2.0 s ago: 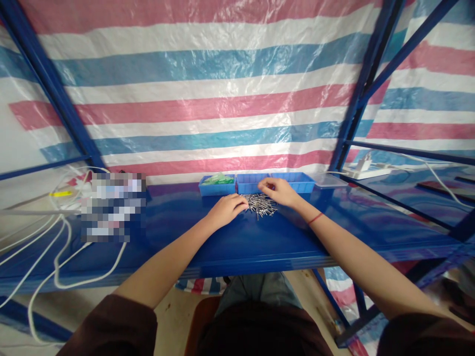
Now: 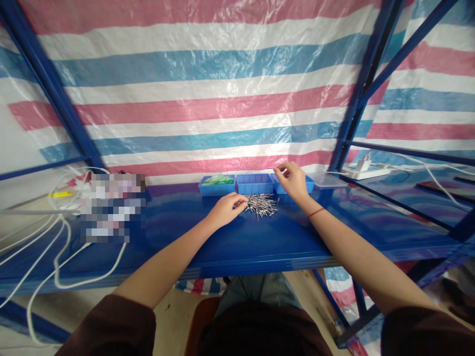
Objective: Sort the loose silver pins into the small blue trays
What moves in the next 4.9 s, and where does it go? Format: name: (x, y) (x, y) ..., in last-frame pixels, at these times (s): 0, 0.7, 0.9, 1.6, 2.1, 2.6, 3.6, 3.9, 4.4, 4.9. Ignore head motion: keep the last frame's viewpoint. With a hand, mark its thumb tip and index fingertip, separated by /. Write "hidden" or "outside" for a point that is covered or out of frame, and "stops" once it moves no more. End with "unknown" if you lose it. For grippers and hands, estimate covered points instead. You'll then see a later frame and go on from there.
silver pin: hidden hidden hidden (242, 199) (245, 194) (246, 192) (274, 173) hidden hidden hidden
left hand: (247, 204)/(249, 202) (250, 214)/(250, 213) (246, 211)/(247, 212) (240, 200)/(242, 202) (245, 196)/(244, 192) (243, 194)/(244, 193) (254, 216)/(257, 218) (251, 217)/(252, 217) (244, 204)/(247, 203) (248, 203)/(249, 201)
right hand: (275, 171)/(276, 173) (264, 185)/(262, 181) (259, 190)/(255, 186) (254, 201)/(251, 199) (246, 199)/(245, 202) (246, 196)/(245, 196) (274, 176)/(273, 172) (264, 184)/(261, 180) (257, 199)/(252, 198) (248, 198)/(249, 199)

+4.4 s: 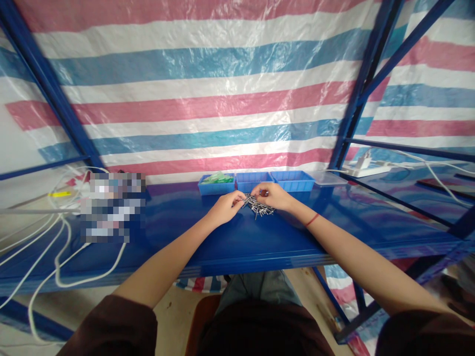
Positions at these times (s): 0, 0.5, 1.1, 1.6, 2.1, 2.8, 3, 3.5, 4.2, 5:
silver pin: (246, 199) (247, 198) (245, 189) (278, 173) hidden hidden hidden hidden hidden hidden
silver pin: hidden hidden hidden hidden hidden (244, 193) (245, 193) (251, 188) (283, 172) hidden
left hand: (243, 203)/(246, 201) (247, 201)/(248, 200) (245, 197)/(245, 193) (255, 217)/(260, 215) (251, 211)/(253, 212) (241, 193)/(241, 195) (241, 191)/(241, 193) (242, 195)/(244, 196) (246, 208)/(246, 203) (242, 204)/(241, 207)
right hand: (256, 198)/(251, 197) (248, 197)/(248, 198) (250, 193)/(250, 196) (279, 168)/(274, 178) (251, 192)/(257, 202) (247, 195)/(250, 201) (247, 195)/(249, 202) (248, 191)/(250, 191) (277, 175)/(280, 173) (246, 202)/(247, 205)

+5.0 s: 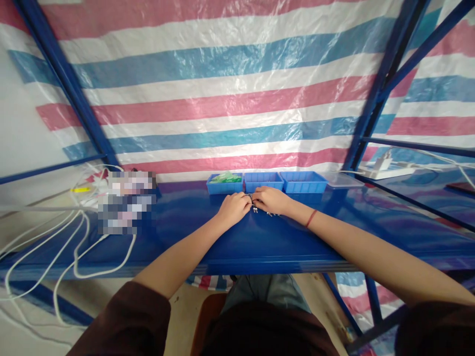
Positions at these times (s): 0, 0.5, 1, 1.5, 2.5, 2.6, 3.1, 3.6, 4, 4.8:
silver pin: hidden hidden (256, 189) (255, 186) (281, 172) (295, 171) hidden hidden hidden hidden
left hand: (250, 204)/(249, 207) (255, 202)/(254, 198) (256, 192)/(256, 190) (257, 192)/(258, 190) (259, 197)/(259, 190) (264, 206)/(264, 201) (263, 207)/(262, 209) (265, 210)/(264, 209) (266, 211)/(264, 212) (260, 208)/(260, 211)
right hand: (255, 202)/(255, 205) (259, 201)/(260, 204) (257, 191)/(256, 194) (256, 186)/(256, 186) (278, 172)/(278, 179) (294, 169)/(290, 175) (273, 173)/(273, 184) (263, 183)/(265, 194) (257, 189)/(266, 201) (274, 196)/(271, 197)

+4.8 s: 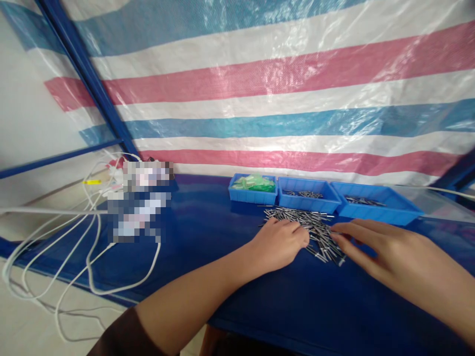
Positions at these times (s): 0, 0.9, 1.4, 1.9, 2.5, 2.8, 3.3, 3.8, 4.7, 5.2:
silver pin: hidden (312, 221) (308, 218) (354, 190) hidden hidden hidden hidden hidden hidden
silver pin: hidden (296, 291) (296, 291) (296, 291) (296, 291) (299, 276) (305, 253) (310, 232) (336, 202) hidden
left hand: (305, 242)/(303, 244) (310, 222)/(312, 223) (305, 219)/(304, 215) (299, 212)/(295, 199) (290, 205)/(293, 207) (298, 216)/(299, 210) (299, 211)/(298, 219) (310, 233)/(307, 229) (303, 220)/(299, 205) (304, 242)/(302, 236)
right hand: (340, 242)/(328, 234) (316, 227)/(313, 221) (315, 227)/(308, 219) (349, 192)/(341, 202) (290, 299)/(294, 270) (290, 270)/(294, 273) (307, 234)/(292, 224) (309, 223)/(308, 222) (332, 202)/(326, 210) (322, 217)/(326, 225)

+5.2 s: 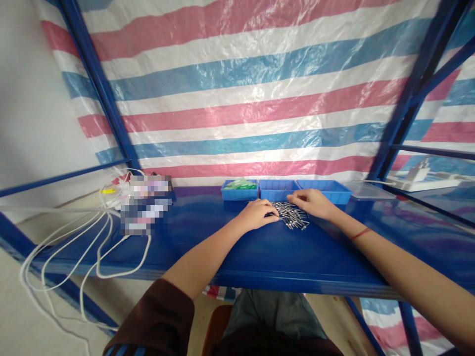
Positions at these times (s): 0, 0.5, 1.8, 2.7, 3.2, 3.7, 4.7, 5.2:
left hand: (279, 219)/(279, 217) (277, 217)/(275, 217) (274, 200)/(273, 196) (275, 204)/(276, 203) (276, 198)/(275, 199) (274, 198)/(274, 198) (274, 203)/(277, 206) (272, 194)/(274, 195)
right hand: (287, 198)/(293, 206) (279, 219)/(281, 221) (283, 196)/(281, 199) (276, 207)/(275, 207) (277, 206)/(277, 211) (283, 194)/(286, 203) (281, 210)/(279, 209) (274, 207)/(274, 210)

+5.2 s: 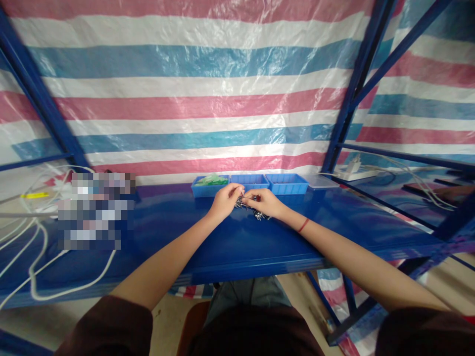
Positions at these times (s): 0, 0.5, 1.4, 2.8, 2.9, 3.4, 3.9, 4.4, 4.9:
silver pin: (243, 195) (247, 192) (274, 174) hidden hidden hidden hidden hidden hidden
silver pin: hidden hidden hidden hidden hidden (246, 191) (249, 188) (283, 173) hidden
left hand: (241, 189)/(243, 190) (247, 198)/(248, 195) (246, 200)/(247, 194) (246, 205)/(248, 199) (247, 204)/(248, 197) (243, 191)/(243, 191) (244, 192)/(244, 192) (247, 201)/(249, 199) (247, 206)/(250, 205)
right hand: (243, 201)/(243, 204) (248, 191)/(251, 195) (275, 171)/(273, 181) (255, 197)/(256, 195) (254, 196)/(254, 194) (248, 196)/(246, 199) (251, 190)/(252, 189) (280, 174)/(282, 175) (273, 204)/(274, 205)

